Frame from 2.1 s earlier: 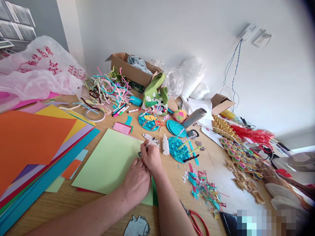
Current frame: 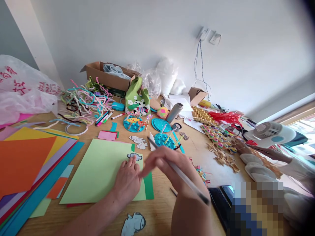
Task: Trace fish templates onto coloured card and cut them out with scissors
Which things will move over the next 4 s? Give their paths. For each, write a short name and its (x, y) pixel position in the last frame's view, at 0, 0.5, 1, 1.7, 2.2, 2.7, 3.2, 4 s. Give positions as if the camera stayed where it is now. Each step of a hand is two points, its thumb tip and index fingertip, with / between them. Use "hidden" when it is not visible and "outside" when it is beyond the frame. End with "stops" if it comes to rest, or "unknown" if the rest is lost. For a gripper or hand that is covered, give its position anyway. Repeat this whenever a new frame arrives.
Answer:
grey pen with black tip: (179, 172) (162, 170) (152, 169) (145, 154) (139, 151) (138, 151) (138, 152) (140, 150)
left hand: (139, 170)/(138, 168) (139, 171)/(137, 170) (139, 172)/(139, 169) (140, 171)/(138, 168) (139, 171)/(138, 161) (139, 172)/(138, 171) stops

